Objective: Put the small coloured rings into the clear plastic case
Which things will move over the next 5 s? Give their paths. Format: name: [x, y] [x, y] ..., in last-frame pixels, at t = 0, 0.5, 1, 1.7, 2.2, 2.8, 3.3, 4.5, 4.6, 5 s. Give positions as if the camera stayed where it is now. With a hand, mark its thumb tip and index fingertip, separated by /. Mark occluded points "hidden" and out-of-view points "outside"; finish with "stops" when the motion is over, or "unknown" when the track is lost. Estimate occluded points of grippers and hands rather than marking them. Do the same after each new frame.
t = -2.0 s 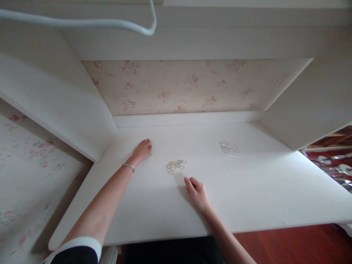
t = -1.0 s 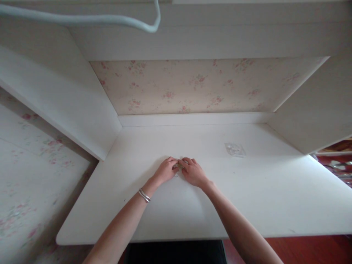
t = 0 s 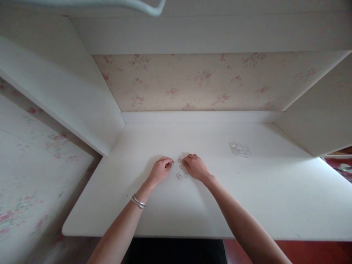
small green ring: [185, 175] [185, 175] [185, 175] [185, 175] [185, 175] [186, 176] [186, 178] [170, 187] stops
small green ring: hidden [194, 172] [194, 172] [194, 172] [194, 172] [194, 172] [194, 172] [174, 186] stops
left hand: [171, 163]/[175, 163] [178, 177]/[181, 176] [176, 171]/[177, 172] [170, 171]/[172, 171] [172, 173]/[174, 173] [185, 181]/[187, 179] [186, 181]/[187, 183] [163, 188]/[165, 190] stops
right hand: [184, 162]/[182, 163] [193, 155]/[190, 157] [194, 150]/[192, 146] [195, 154]/[192, 154] [202, 177]/[199, 176] [201, 178]/[197, 177] [202, 178]/[197, 177] [175, 189]/[173, 190] stops

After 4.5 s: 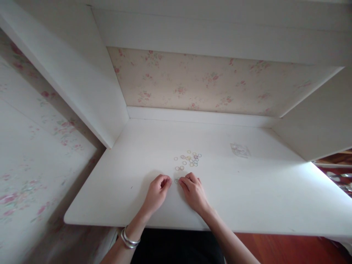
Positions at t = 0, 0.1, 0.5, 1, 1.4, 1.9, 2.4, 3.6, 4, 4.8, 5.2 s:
small green ring: [196, 164] [196, 164] [196, 164] [196, 164] [198, 163] [189, 167] [179, 181] hidden hidden hidden hidden
small pink ring: [182, 168] [182, 168] [182, 168] [182, 168] [182, 168] [182, 168] [182, 168] [182, 168] [186, 178] [184, 181] [184, 181]
left hand: [171, 180]/[172, 183] [170, 180]/[171, 182] [171, 179]/[171, 182] [189, 172]/[190, 172] [199, 166]/[198, 167] [190, 167]/[191, 168] [179, 182]/[179, 184] [173, 173]/[173, 174] [172, 174]/[174, 175] [177, 171]/[179, 171] [180, 172]/[180, 174]
right hand: [182, 182]/[179, 183] [181, 182]/[178, 183] [180, 183]/[177, 184] [206, 181]/[202, 182] [206, 183]/[201, 182] [206, 183]/[201, 183] [203, 182]/[199, 183] [184, 170]/[182, 173] [189, 177]/[185, 179] [204, 181]/[200, 182] [203, 182]/[198, 183]

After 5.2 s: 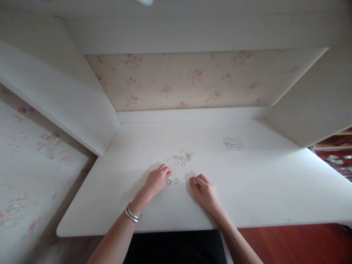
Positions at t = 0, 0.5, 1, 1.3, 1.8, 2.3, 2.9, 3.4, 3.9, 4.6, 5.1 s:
small pink ring: [171, 172] [178, 180] hidden hidden hidden hidden hidden hidden hidden hidden hidden
small pink ring: [177, 163] [177, 163] [177, 163] [177, 162] [178, 173] [176, 181] [175, 181] hidden hidden hidden hidden
small pink ring: [168, 159] [168, 159] [168, 159] [168, 159] [168, 159] [168, 159] [168, 159] [168, 159] [168, 162] [168, 168] [168, 170]
left hand: [170, 173]/[171, 175] [176, 182]/[179, 183] [163, 171]/[165, 169] [161, 171]/[163, 171] [161, 173]/[164, 174] [161, 174]/[164, 174] [162, 174]/[165, 174] [163, 173]/[166, 172] [168, 166]/[168, 167] [168, 170]/[169, 170] [167, 172]/[168, 173]
right hand: [193, 181]/[189, 182] [193, 180]/[190, 182] [190, 176]/[187, 178] [178, 167]/[176, 164] [178, 173]/[176, 176] [178, 183]/[176, 186] [177, 183]/[175, 187] [186, 183]/[183, 182] [192, 185]/[188, 186] stops

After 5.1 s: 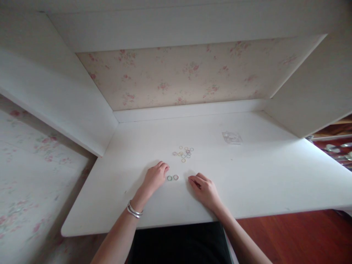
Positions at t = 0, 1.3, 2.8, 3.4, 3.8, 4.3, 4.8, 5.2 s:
small pink ring: [175, 153] [176, 155] [176, 177] hidden hidden hidden hidden hidden
small pink ring: hidden [173, 154] [173, 154] [173, 154] [175, 154] [174, 170] [177, 177] hidden
left hand: [167, 169]/[168, 170] [160, 167]/[161, 168] [161, 170]/[163, 171] [167, 166]/[168, 167] [175, 156]/[176, 157] [173, 171]/[175, 172] [177, 178]/[179, 180] [162, 166]/[164, 168]
right hand: [192, 180]/[188, 181] [177, 160]/[174, 156] [177, 180]/[174, 180] [188, 175]/[185, 174] [192, 175]/[189, 176] [192, 174]/[189, 175] [193, 175]/[189, 175] [188, 170]/[185, 166]

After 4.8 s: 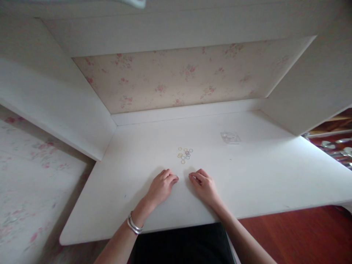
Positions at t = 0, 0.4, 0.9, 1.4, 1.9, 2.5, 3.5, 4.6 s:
small yellow ring: [183, 161] [183, 161] [183, 164] [181, 179] stops
small yellow ring: hidden hidden hidden [178, 156] [178, 156] [181, 155] [184, 179] hidden
left hand: [177, 180]/[179, 182] [162, 169]/[163, 170] [161, 171]/[162, 171] [161, 171]/[163, 172] [170, 165]/[171, 167] [181, 157]/[182, 157] [184, 178]/[183, 181] [162, 167]/[164, 167]
right hand: [193, 176]/[189, 177] [188, 172]/[185, 168] [183, 165]/[182, 167] [182, 180]/[180, 181] [193, 178]/[189, 179] [196, 178]/[192, 179] [195, 179]/[191, 179] [179, 159]/[177, 158]

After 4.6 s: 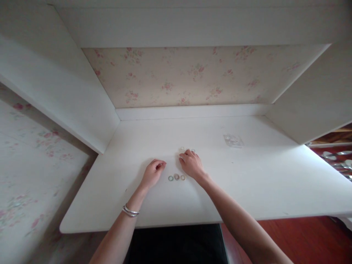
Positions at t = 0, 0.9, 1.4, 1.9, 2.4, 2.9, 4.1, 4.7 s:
small yellow ring: [180, 156] [183, 177] hidden hidden hidden hidden hidden hidden
small yellow ring: [182, 148] [182, 148] [182, 148] [182, 148] [178, 161] [184, 178] hidden hidden
left hand: [164, 164]/[166, 165] [165, 167]/[167, 167] [167, 166]/[169, 167] [182, 152]/[183, 148] [177, 161]/[178, 163] [183, 177]/[185, 178] [164, 161]/[166, 161] [163, 163]/[166, 163]
right hand: [181, 158]/[180, 157] [187, 179]/[184, 180] [191, 177]/[187, 176] [203, 173]/[199, 173] [204, 172]/[200, 171] [205, 172]/[200, 172] [188, 149]/[188, 150] [185, 153]/[183, 154]

